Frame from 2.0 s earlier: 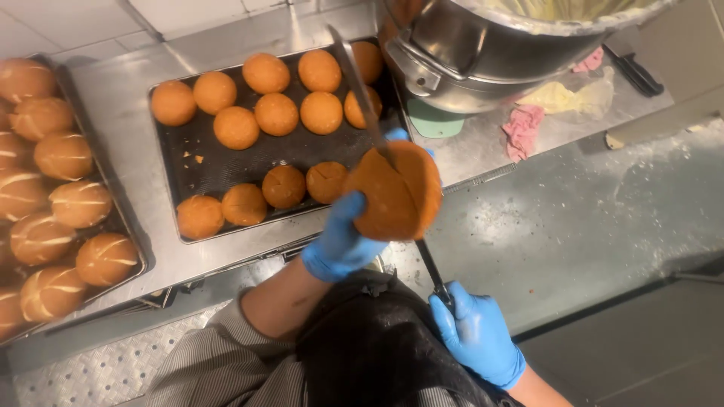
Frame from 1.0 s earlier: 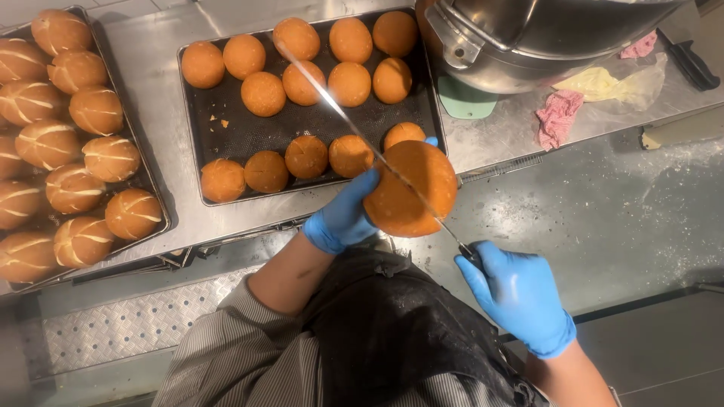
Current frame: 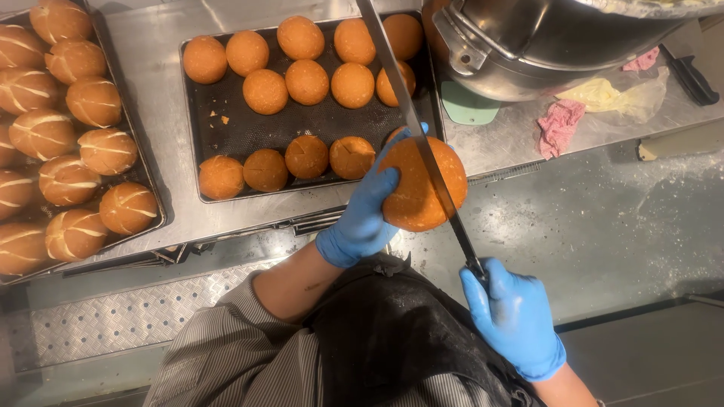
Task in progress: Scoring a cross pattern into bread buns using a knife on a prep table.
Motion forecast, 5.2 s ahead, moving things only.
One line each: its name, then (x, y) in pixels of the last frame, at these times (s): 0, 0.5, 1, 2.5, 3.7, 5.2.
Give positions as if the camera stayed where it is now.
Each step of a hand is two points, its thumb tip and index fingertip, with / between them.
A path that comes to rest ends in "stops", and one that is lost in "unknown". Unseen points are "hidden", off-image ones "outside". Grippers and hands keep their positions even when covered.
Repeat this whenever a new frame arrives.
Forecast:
long bread knife with black handle: (419, 136) (418, 139) (401, 162) (454, 142) (405, 131) (288, 133)
round golden bread bun: (422, 183) (428, 178) (412, 170) (396, 169) (417, 189) (221, 112)
left hand: (389, 167)/(414, 131) (395, 164)/(423, 132) (377, 152)/(411, 122) (353, 144)/(400, 126) (378, 170)/(412, 142) (213, 109)/(214, 100)
right hand: (463, 274)/(475, 275) (457, 270)/(470, 273) (453, 283)/(466, 282) (468, 272)/(469, 265) (430, 261)/(442, 262) (318, 218)/(335, 223)

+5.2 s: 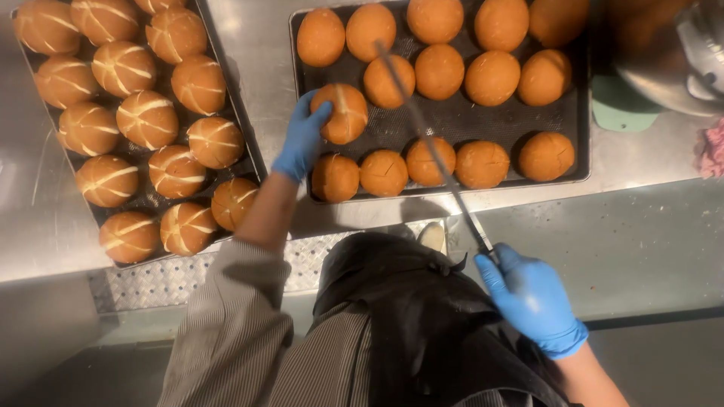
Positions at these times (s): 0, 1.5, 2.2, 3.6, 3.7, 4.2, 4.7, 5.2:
long bread knife with black handle: (437, 156) (580, 140) (596, 179) (566, 190) (595, 184) (592, 175) (580, 173) (536, 180)
round golden bread bun: (339, 113) (325, 126) stops
round golden bread bun: (389, 81) (540, 226) (659, 258) (600, 236) (616, 232) (634, 247) (644, 261) (630, 254)
left hand: (329, 108)/(325, 94) (496, 197)/(546, 166) (620, 263)/(639, 202) (561, 218)/(592, 206) (571, 223)/(605, 199) (601, 235)/(619, 187) (606, 238)/(632, 206) (595, 237)/(628, 192)
right hand: (477, 262)/(490, 265) (580, 315)/(578, 306) (623, 326)/(633, 323) (656, 332)/(670, 326) (670, 336)/(685, 332) (638, 324)/(649, 321) (620, 317)/(637, 320) (612, 321)/(629, 320)

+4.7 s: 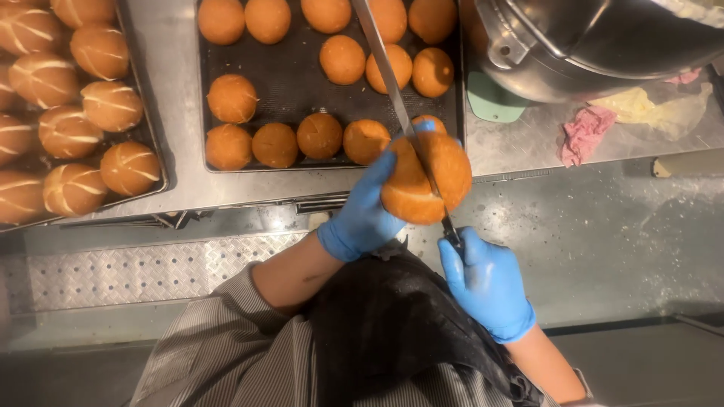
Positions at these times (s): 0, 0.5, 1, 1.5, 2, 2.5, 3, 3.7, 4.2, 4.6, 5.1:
long bread knife with black handle: (405, 119) (372, 126) (356, 154) (416, 126) (403, 118) (392, 105) (345, 92) (372, 76) (405, 112) (415, 137) (410, 120)
round golden bread bun: (425, 177) (403, 166) (383, 171) (394, 167) (401, 156) (410, 169) (339, 108) (265, 65) (265, 86) stops
round golden bread bun: (343, 60) (343, 60) (343, 60) (343, 60) (343, 60) (343, 60) (343, 60) (343, 60) (343, 60) (351, 74) (288, 48)
left hand: (386, 153)/(428, 137) (364, 144)/(410, 117) (344, 148)/(397, 134) (358, 149)/(397, 108) (362, 140)/(403, 111) (376, 151)/(417, 120) (347, 140)/(325, 87) (273, 70)/(277, 48) (327, 59)/(326, 44) (353, 69)/(351, 63) (235, 28)/(304, 29)
right hand: (444, 251)/(458, 253) (439, 256)/(453, 255) (461, 257)/(478, 252) (446, 266)/(448, 260) (445, 266)/(452, 263) (429, 245)/(439, 245) (398, 212)/(409, 216) (377, 194)/(387, 203) (384, 225)/(394, 234) (388, 239)/(397, 252) (401, 247)/(406, 251)

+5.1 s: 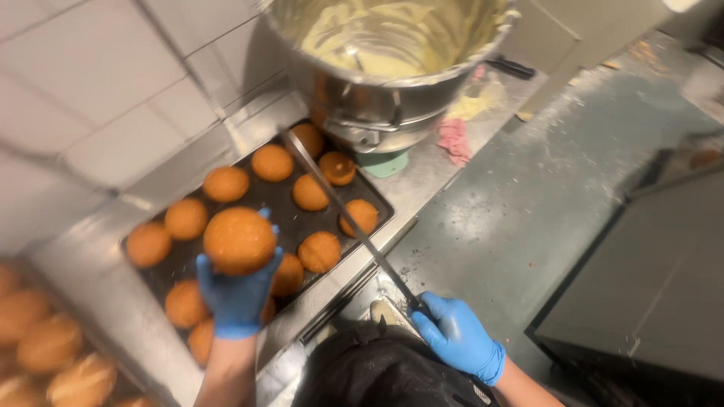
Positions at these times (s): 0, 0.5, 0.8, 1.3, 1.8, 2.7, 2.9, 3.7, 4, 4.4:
long bread knife with black handle: (353, 224) (315, 202) (339, 206) (334, 215) (335, 214) (333, 221) (358, 206) (339, 229) (334, 232) (326, 223)
round golden bread bun: (240, 241) (325, 255) (338, 251) (348, 244) (373, 243) (382, 251) (362, 251) (362, 254) (348, 251) (358, 249)
left hand: (195, 255)/(240, 217) (275, 276)/(318, 224) (313, 279)/(332, 217) (339, 267)/(345, 209) (351, 262)/(356, 211) (364, 268)/(369, 229) (325, 249)/(359, 219) (328, 266)/(344, 218) (317, 258)/(337, 215) (325, 256)/(347, 214)
right hand: (414, 317)/(420, 316) (427, 305)/(419, 299) (438, 300)/(434, 292) (449, 296)/(450, 290) (439, 295)/(444, 288) (442, 285)/(445, 280) (452, 284)/(454, 276) (452, 301)/(456, 293) (447, 301)/(452, 292) (434, 293)/(441, 286)

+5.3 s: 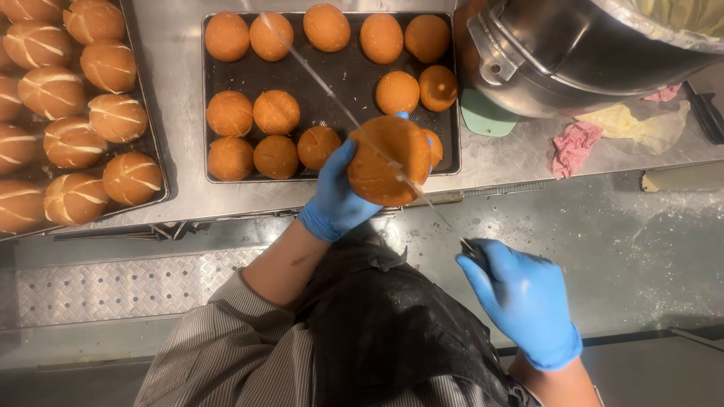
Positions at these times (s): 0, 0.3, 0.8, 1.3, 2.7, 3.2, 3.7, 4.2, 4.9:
long bread knife with black handle: (371, 138) (427, 127) (421, 128) (418, 119) (336, 89) (334, 84) (355, 100) (418, 142) (477, 140)
round golden bread bun: (389, 161) (393, 160) (407, 163) (408, 166) (316, 95) (319, 78) (313, 75) (330, 108) (323, 103)
left hand: (347, 138)/(402, 125) (353, 136)/(395, 113) (377, 157)/(412, 116) (377, 162)/(408, 121) (283, 73)/(335, 61) (298, 83)/(329, 78) (309, 80)/(313, 66) (354, 91)/(361, 72) (374, 73)/(394, 77)
right hand: (462, 261)/(476, 250) (461, 266)/(461, 259) (451, 269)/(452, 262) (439, 262)/(442, 255) (361, 223)/(372, 221) (340, 189)/(352, 191) (346, 207)/(359, 210) (395, 236)/(405, 241) (443, 257)/(445, 256)

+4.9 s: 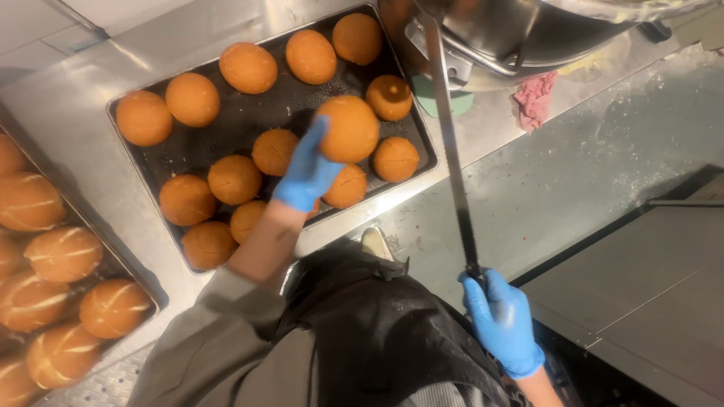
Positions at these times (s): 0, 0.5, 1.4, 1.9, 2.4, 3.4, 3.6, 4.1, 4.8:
long bread knife with black handle: (452, 153) (375, 169) (375, 173) (370, 172) (364, 209) (413, 168) (402, 179) (379, 187) (371, 180)
round golden bread bun: (346, 129) (374, 184) (414, 216) (424, 228) (419, 232) (408, 218) (407, 219) (394, 217) (414, 225)
left hand: (323, 119)/(343, 110) (338, 192)/(369, 155) (389, 244)/(408, 180) (421, 270)/(419, 217) (380, 228)/(407, 200) (369, 209)/(413, 181) (369, 218)/(413, 181) (355, 234)/(392, 182) (373, 233)/(404, 189)
right hand: (464, 282)/(464, 277) (454, 285)/(454, 274) (463, 290)/(471, 285) (469, 286)/(477, 282) (489, 292)/(496, 281) (497, 278)/(500, 267) (487, 292)/(489, 282) (482, 294)/(488, 288) (465, 286)/(471, 279)

